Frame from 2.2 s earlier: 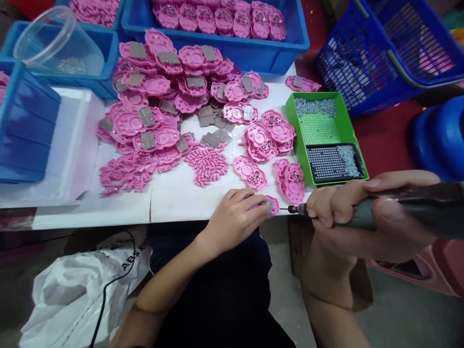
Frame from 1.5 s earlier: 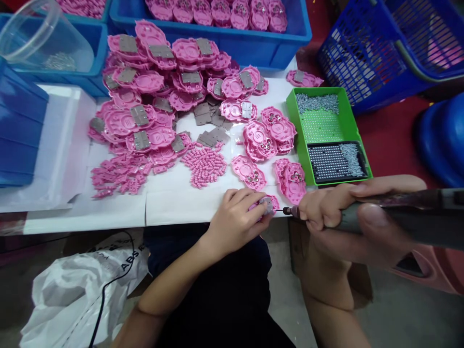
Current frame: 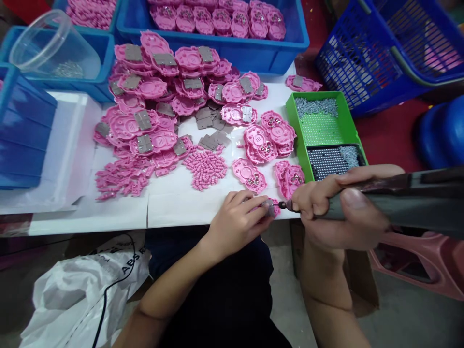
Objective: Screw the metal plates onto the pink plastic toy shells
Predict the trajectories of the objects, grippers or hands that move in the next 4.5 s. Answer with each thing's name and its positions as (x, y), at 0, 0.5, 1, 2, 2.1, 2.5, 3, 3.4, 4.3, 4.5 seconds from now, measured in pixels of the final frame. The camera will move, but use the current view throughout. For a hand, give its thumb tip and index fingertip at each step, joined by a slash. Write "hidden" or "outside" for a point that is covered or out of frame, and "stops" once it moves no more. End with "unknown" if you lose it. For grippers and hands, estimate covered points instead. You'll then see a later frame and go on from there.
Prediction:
grey electric screwdriver: (384, 201) (381, 192) outside outside outside outside outside hidden (431, 226) (400, 206)
left hand: (274, 215)/(268, 212) (273, 214)/(267, 213) (269, 213)/(269, 210) (271, 217)/(270, 209) (271, 217)/(270, 209) (272, 213)/(271, 205) (282, 210)/(282, 199) (301, 215)/(293, 213) (271, 219)/(268, 219) (269, 215)/(266, 218)
right hand: (341, 187)/(347, 190) (315, 180)/(324, 182) outside (418, 114)/(430, 120) (416, 113)/(433, 119) (425, 113)/(436, 120) outside unknown

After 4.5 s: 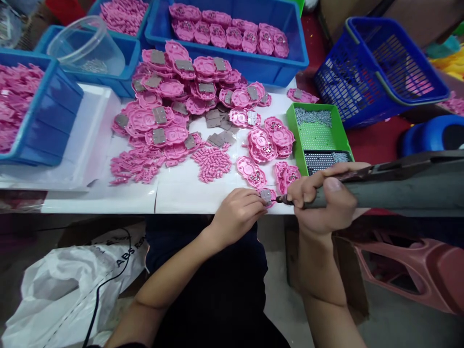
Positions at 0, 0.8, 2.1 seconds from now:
grey electric screwdriver: (373, 189) (365, 177) (408, 249)
left hand: (268, 208)/(265, 211) (268, 208)/(262, 211) (283, 225)/(281, 222)
right hand: (326, 175)/(334, 173) (297, 174)/(306, 170) (414, 243)/(413, 226)

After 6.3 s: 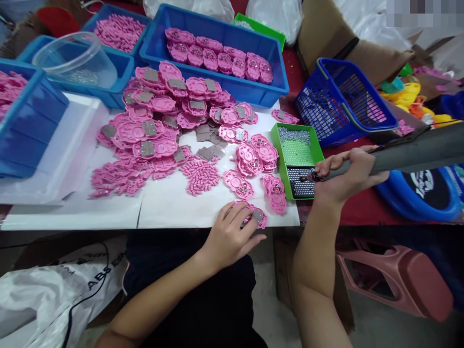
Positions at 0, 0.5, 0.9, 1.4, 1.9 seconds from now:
grey electric screwdriver: (388, 158) (370, 203) (338, 195) (324, 189) (321, 190)
left hand: (264, 231)/(257, 220) (258, 222)/(257, 219) stops
right hand: (349, 148)/(355, 160) (336, 193)/(344, 183) (300, 186)/(307, 181) (285, 184)/(291, 184) (277, 185)/(286, 182)

